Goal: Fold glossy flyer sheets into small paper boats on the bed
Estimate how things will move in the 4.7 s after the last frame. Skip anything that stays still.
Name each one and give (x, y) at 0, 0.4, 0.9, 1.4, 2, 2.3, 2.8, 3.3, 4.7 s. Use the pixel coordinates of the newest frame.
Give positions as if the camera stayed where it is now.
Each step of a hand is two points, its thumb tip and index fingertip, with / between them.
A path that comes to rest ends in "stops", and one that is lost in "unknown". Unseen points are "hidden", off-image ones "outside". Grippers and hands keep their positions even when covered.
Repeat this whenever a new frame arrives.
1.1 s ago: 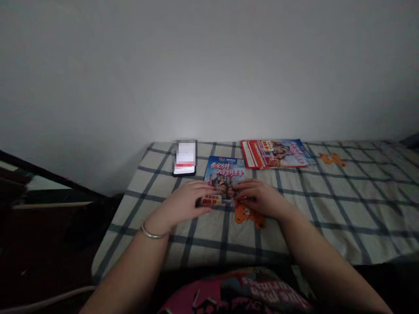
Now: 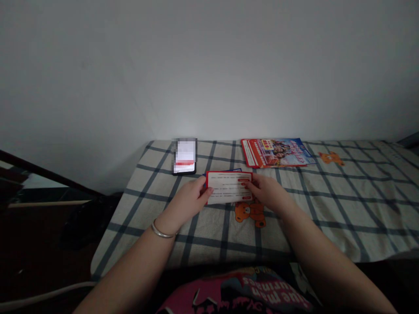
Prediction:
left hand: (211, 189)/(212, 185) (209, 188)/(212, 176) (213, 194)/(216, 189) (213, 194)/(214, 187) (212, 191)/(215, 184) (212, 191)/(216, 183) (212, 191)/(216, 184) (210, 192)/(215, 183) (216, 200)/(215, 183)
right hand: (247, 183)/(244, 182) (242, 185)/(244, 187) (243, 179)/(243, 181) (242, 180)/(241, 173) (240, 179)/(242, 171) (240, 180)/(242, 170) (240, 179)/(243, 170) (237, 190)/(233, 186) (232, 207)/(224, 206)

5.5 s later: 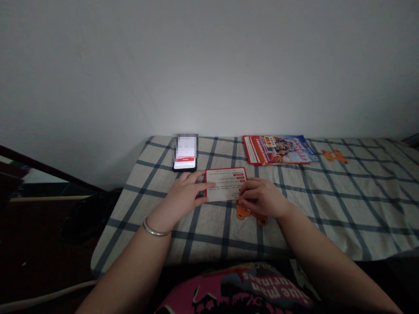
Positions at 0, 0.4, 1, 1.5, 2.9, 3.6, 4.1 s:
single glossy flyer sheet: (227, 185) (226, 185) (227, 184) (227, 183) (229, 171) stops
left hand: (205, 197)/(214, 185) (205, 197)/(214, 185) (209, 197)/(214, 185) (221, 198)/(224, 193) (229, 180)/(229, 180) (223, 180)/(222, 183) (215, 176)/(217, 177)
right hand: (241, 201)/(243, 205) (248, 197)/(252, 204) (254, 190)/(251, 196) (237, 199)/(235, 196) (235, 182)/(233, 182) (236, 183)/(234, 184) (244, 178)/(243, 179)

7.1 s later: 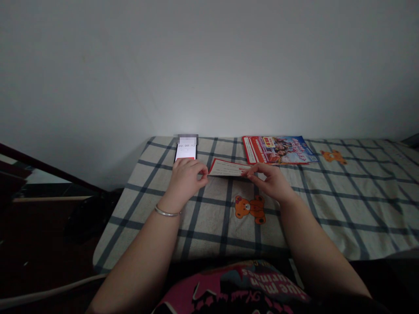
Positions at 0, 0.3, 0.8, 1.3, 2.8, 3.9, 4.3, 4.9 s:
single glossy flyer sheet: (230, 168) (230, 171) (229, 170) (228, 176) (229, 182) (226, 180) stops
left hand: (203, 176)/(205, 177) (200, 173)/(201, 174) (216, 178)/(217, 177) (215, 175)/(218, 171) (227, 177)/(225, 174) (219, 169)/(216, 167) (212, 166)/(212, 165) (216, 167)/(218, 168)
right hand: (248, 176)/(249, 178) (250, 174)/(251, 177) (244, 180)/(240, 177) (236, 194)/(231, 193) (235, 175)/(235, 174) (232, 175)/(228, 173) stops

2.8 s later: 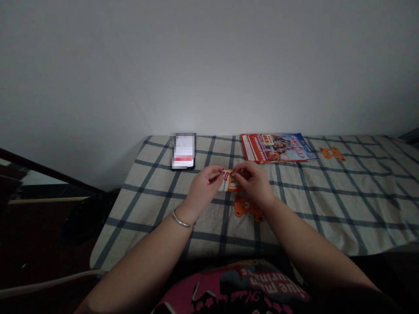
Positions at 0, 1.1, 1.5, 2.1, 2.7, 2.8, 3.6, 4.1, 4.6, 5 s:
single glossy flyer sheet: (228, 181) (224, 179) (223, 178) (223, 178) (236, 168) (236, 169) (235, 172) (227, 176) stops
left hand: (225, 176)/(224, 172) (217, 168)/(215, 166) (210, 165)/(211, 164) (214, 166)/(216, 167) (221, 171)/(221, 171) (221, 172)/(222, 172) (220, 173)/(217, 172) (218, 170)/(219, 169) (218, 171)/(220, 173) (213, 167)/(212, 169)
right hand: (233, 174)/(234, 172) (231, 174)/(227, 171) (231, 173)/(228, 170) (231, 172)/(229, 171) (245, 162)/(244, 165) (245, 163)/(244, 166) (242, 165)/(241, 167) (235, 171)/(233, 174) (234, 171)/(233, 173) (237, 169)/(240, 171)

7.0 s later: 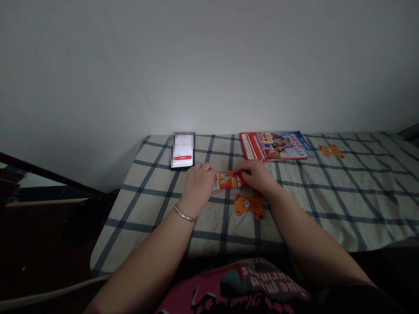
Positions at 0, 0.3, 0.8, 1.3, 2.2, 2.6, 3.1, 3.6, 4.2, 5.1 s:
left hand: (215, 175)/(215, 177) (219, 182)/(216, 177) (222, 188)/(217, 175) (223, 190)/(217, 174) (223, 189)/(214, 173) (219, 189)/(214, 173) (211, 188)/(214, 174) (211, 188)/(215, 175) (215, 193)/(221, 194) (214, 194)/(215, 195)
right hand: (242, 172)/(234, 174) (230, 182)/(231, 175) (227, 189)/(234, 177) (227, 188)/(234, 177) (227, 189)/(232, 173) (232, 187)/(231, 173) (237, 187)/(231, 171) (242, 187)/(232, 176) (246, 186)/(233, 181) (245, 191)/(236, 194)

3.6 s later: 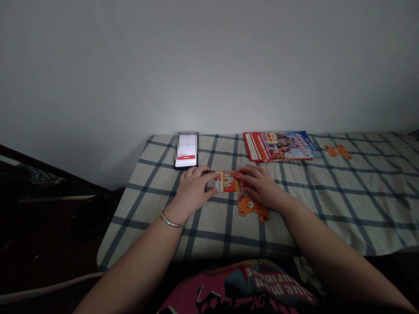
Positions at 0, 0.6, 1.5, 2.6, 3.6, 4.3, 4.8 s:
left hand: (214, 188)/(218, 175) (218, 193)/(224, 193) (217, 194)/(218, 195) (225, 185)/(223, 178) (228, 194)/(221, 174) (220, 184)/(223, 169) (217, 169)/(217, 168)
right hand: (245, 187)/(235, 176) (249, 186)/(236, 181) (248, 191)/(240, 194) (240, 186)/(238, 170) (239, 186)/(238, 168) (239, 182)/(235, 168) (243, 172)/(238, 167)

